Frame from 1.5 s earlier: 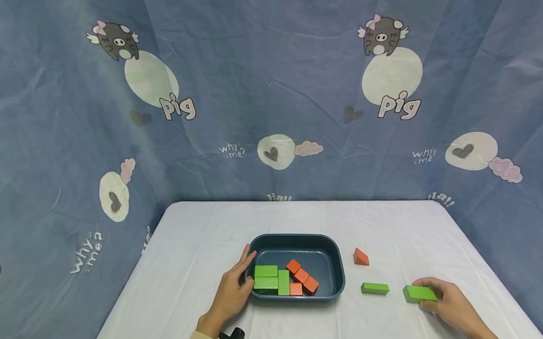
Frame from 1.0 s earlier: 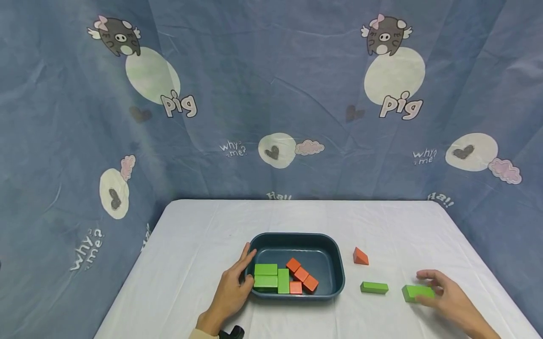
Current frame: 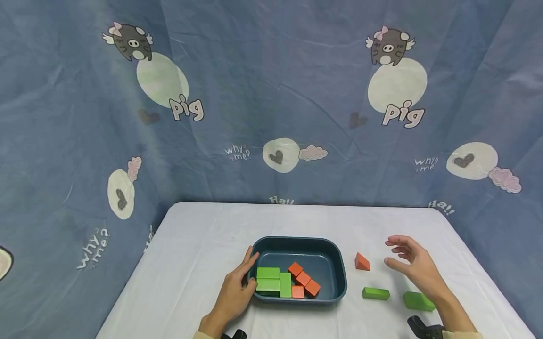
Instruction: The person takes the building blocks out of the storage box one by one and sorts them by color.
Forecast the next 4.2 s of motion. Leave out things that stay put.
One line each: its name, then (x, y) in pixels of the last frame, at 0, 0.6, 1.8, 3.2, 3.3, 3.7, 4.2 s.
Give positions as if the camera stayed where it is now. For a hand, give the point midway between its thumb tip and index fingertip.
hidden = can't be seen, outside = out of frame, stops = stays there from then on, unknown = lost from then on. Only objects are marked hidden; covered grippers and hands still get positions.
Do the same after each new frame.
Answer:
right hand: (375, 246) (339, 228) (290, 222) (261, 254) (261, 255) (262, 265) (263, 269)

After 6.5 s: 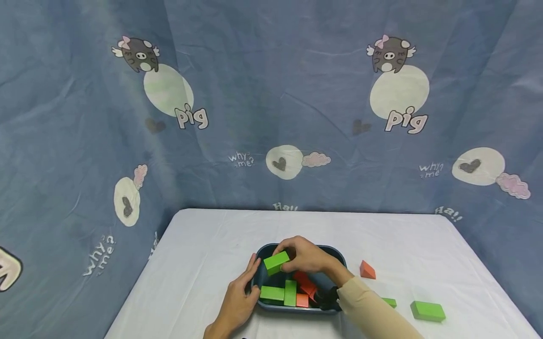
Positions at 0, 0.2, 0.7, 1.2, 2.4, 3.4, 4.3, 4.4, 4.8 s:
green rectangular block: (277, 263) (282, 256) (309, 244) (343, 243) (434, 263) (473, 301) (471, 312) stops
right hand: (270, 263) (274, 257) (301, 244) (333, 242) (422, 261) (459, 297) (456, 308) (456, 306) (453, 288)

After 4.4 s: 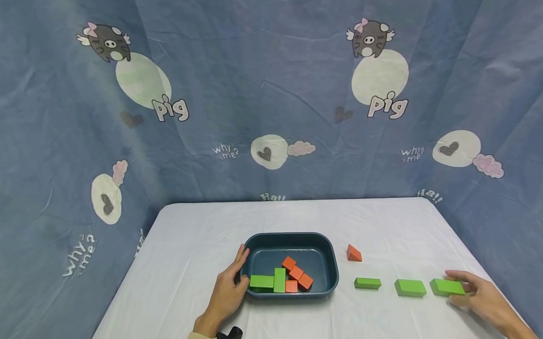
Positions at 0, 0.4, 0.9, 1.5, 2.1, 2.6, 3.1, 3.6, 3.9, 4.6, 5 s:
right hand: (435, 283) (432, 267) (406, 246) (368, 228) (335, 219) (308, 217) (289, 217) (277, 218) (272, 220) (262, 223) (257, 233)

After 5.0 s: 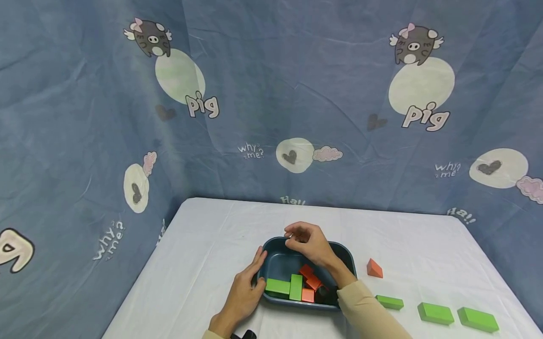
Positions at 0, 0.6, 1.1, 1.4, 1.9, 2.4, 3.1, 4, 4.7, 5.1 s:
green rectangular block: (277, 287) (277, 287) (277, 287) (277, 287) (278, 285) (278, 281) (282, 268) (316, 254) (356, 262) (377, 278)
right hand: (278, 236) (268, 264) (269, 275) (270, 279) (270, 283) (272, 280) (275, 268) (308, 253) (347, 261) (365, 277)

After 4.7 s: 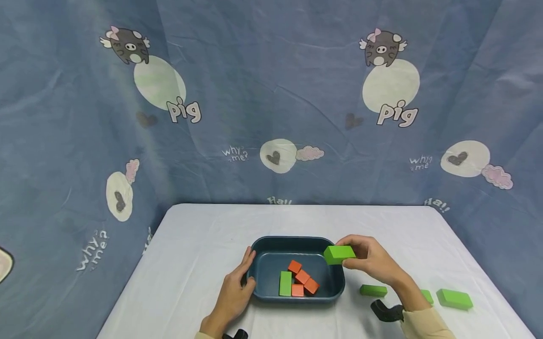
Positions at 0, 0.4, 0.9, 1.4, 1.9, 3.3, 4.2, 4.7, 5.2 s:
green rectangular block: (339, 254) (358, 267) (376, 283) (385, 306) (383, 316) (362, 317) stops
right hand: (330, 254) (348, 268) (365, 282) (371, 306) (369, 318) (369, 314) (349, 263) (319, 253) (301, 245)

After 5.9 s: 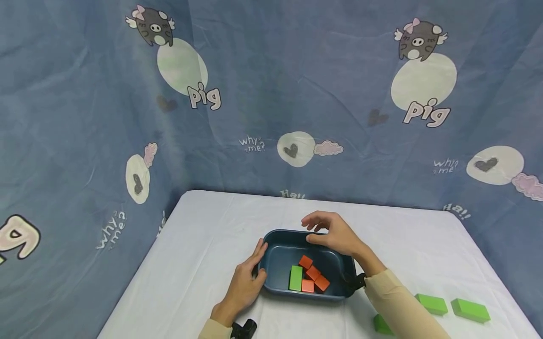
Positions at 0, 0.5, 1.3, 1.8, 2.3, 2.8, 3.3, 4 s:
green rectangular block: (295, 278) (295, 278) (295, 278) (295, 278) (294, 279) (291, 279) (289, 273) (295, 257)
right hand: (296, 231) (286, 235) (278, 259) (281, 270) (287, 274) (285, 276) (284, 270) (289, 256)

